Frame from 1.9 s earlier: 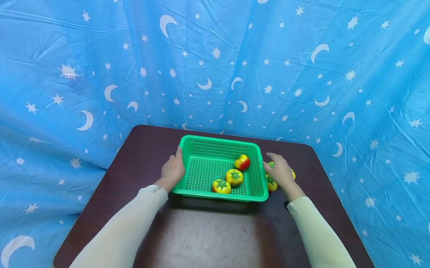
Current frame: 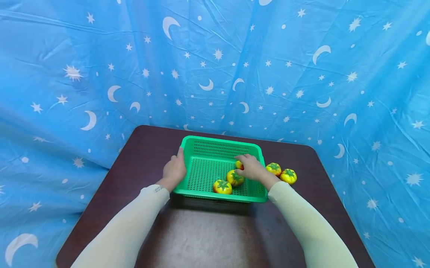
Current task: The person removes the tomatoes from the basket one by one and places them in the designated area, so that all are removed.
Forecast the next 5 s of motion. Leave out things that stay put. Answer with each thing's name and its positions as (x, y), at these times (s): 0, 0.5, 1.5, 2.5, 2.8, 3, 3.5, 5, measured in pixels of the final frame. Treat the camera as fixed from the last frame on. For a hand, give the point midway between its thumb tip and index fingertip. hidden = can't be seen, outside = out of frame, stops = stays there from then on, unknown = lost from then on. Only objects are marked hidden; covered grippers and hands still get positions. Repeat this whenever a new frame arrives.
yellow-red tomato with green top: (234, 177) (234, 177) (234, 177) (233, 177) (233, 176) (233, 176) (236, 170) (259, 161)
right hand: (230, 164) (228, 170) (227, 178) (224, 178) (224, 177) (226, 176) (229, 170) (253, 161)

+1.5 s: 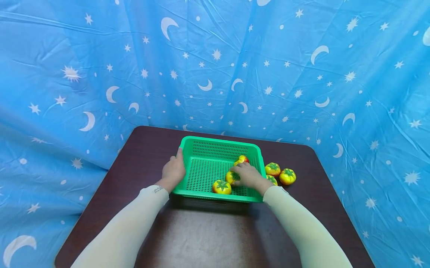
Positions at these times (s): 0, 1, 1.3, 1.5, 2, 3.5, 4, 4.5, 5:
yellow-red tomato with green top: (233, 178) (232, 177) (232, 177) (233, 176) (235, 170) (258, 161) (267, 160) (275, 163) (280, 167)
right hand: (226, 178) (223, 178) (223, 177) (225, 176) (228, 170) (252, 161) (261, 159) (270, 163) (275, 166)

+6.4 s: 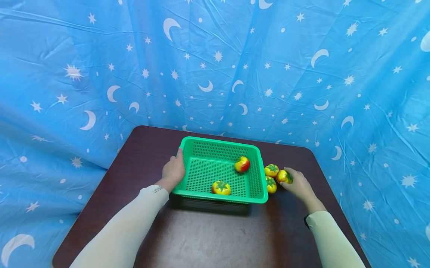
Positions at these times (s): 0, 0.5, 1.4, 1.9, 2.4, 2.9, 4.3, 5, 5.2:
yellow-red tomato with green top: (284, 177) (283, 179) (284, 180) (284, 181) (283, 183) (283, 184) (282, 187) stops
right hand: (279, 177) (277, 178) (278, 180) (278, 181) (278, 182) (277, 184) stops

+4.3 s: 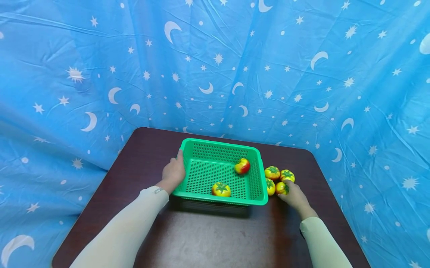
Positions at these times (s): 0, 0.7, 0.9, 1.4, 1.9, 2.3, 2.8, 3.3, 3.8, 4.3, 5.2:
right hand: (277, 190) (277, 189) (277, 188) (279, 180) (271, 167) (262, 163) (250, 161) (242, 163) (238, 165) (234, 165) (232, 168)

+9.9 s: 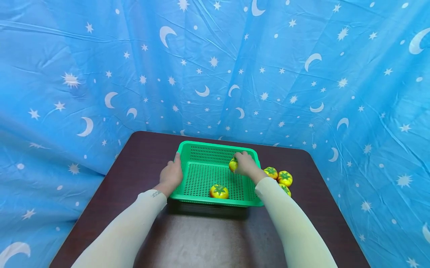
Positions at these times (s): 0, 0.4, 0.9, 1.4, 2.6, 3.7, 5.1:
yellow-red tomato with green top: (234, 165) (236, 163) (240, 160) (246, 160) (262, 163) (274, 173) (280, 191)
right hand: (229, 164) (230, 162) (235, 160) (240, 160) (258, 163) (269, 172) (273, 191)

